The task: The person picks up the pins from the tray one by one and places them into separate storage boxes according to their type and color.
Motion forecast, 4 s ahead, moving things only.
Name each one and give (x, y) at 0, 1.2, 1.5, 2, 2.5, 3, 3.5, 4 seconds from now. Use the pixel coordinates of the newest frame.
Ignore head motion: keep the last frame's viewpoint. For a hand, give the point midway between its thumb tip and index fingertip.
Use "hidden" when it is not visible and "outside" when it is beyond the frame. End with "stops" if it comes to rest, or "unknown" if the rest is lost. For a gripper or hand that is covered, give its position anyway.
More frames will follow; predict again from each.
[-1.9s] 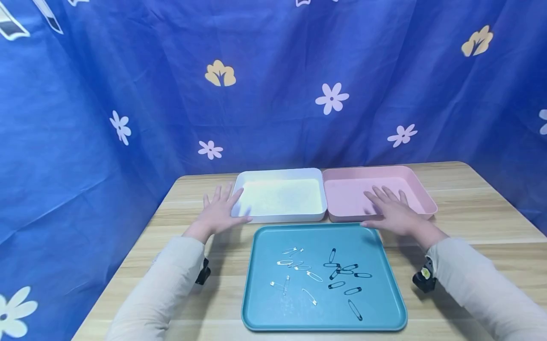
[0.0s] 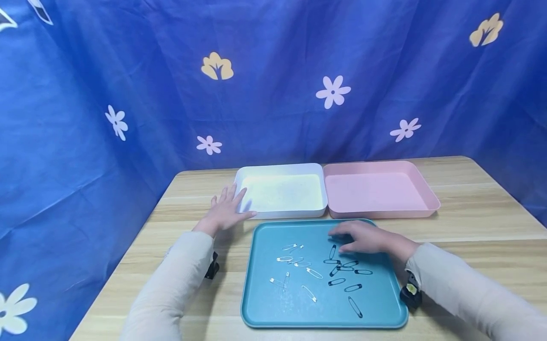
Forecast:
black safety pin: (332, 251) (331, 252) (332, 252) (332, 239) (323, 222) (317, 207) (310, 196) (299, 192)
right hand: (318, 244) (321, 252) (322, 251) (322, 239) (314, 222) (308, 210) (301, 198) (289, 193)

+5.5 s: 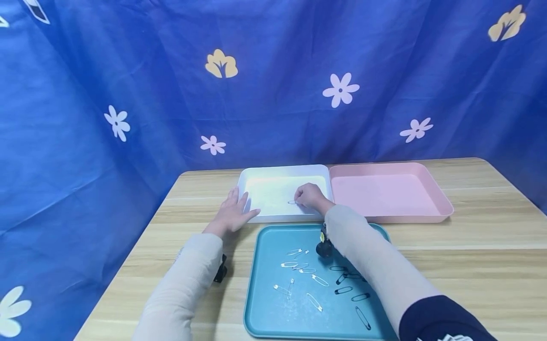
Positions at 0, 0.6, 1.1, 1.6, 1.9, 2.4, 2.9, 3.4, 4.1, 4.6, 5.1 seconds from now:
right hand: (282, 203) (282, 202) (285, 200) (287, 199) (291, 203) (299, 219) (316, 242) (336, 250) (346, 267) stops

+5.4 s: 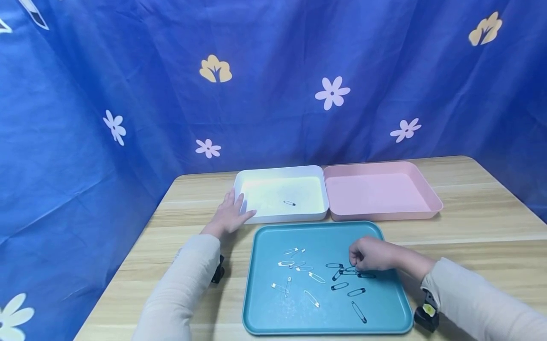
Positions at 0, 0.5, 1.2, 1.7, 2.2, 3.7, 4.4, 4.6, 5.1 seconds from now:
black safety pin: (351, 267) (348, 265) (336, 245) (324, 230) (313, 216) (293, 195) stops
right hand: (342, 267) (341, 263) (327, 247) (313, 232) (301, 219) (283, 197) stops

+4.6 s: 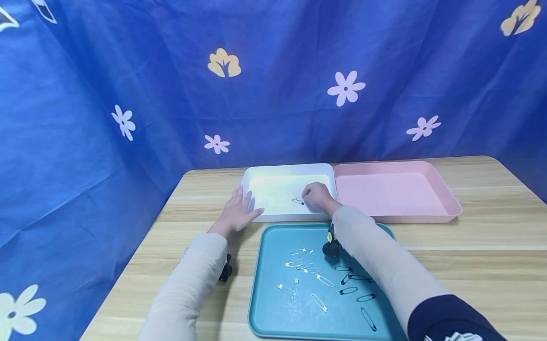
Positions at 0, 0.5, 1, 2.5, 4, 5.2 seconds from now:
black safety pin: (344, 268) (344, 268) (344, 268) (344, 268) (342, 268) (332, 246)
right hand: (290, 199) (290, 198) (294, 196) (316, 228) (328, 268) (321, 247)

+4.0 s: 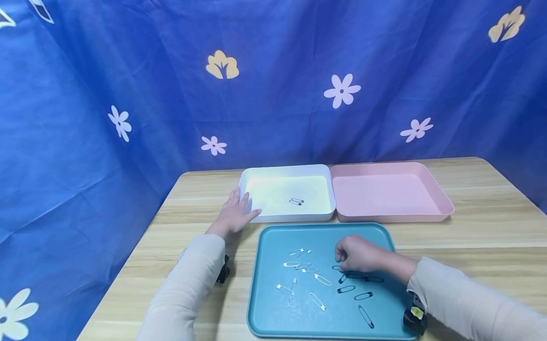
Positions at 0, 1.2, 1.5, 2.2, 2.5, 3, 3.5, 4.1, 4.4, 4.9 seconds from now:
black safety pin: (339, 267) (329, 246) (324, 235) (311, 213) (310, 206) (306, 201) (300, 197) stops
right hand: (326, 267) (319, 247) (314, 237) (301, 217) (301, 210) (297, 202) (289, 198) stops

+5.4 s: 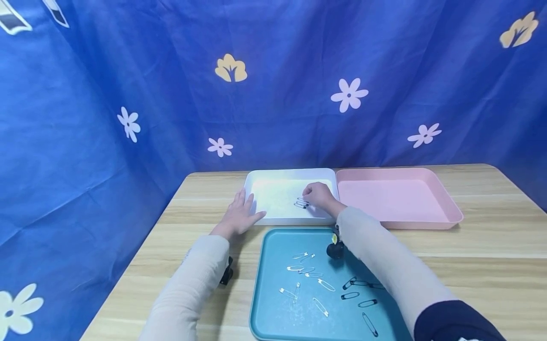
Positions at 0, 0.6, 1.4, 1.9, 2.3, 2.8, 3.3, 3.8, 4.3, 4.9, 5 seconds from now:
black safety pin: (376, 286) (376, 286) (376, 286) (376, 286) (376, 286) (376, 286) (378, 285) (377, 288) (375, 278) (353, 258) (349, 253)
right hand: (290, 198) (296, 204) (322, 226) (335, 245) (350, 266) (361, 281) (362, 288) (364, 290) (362, 280) (342, 260) (338, 255)

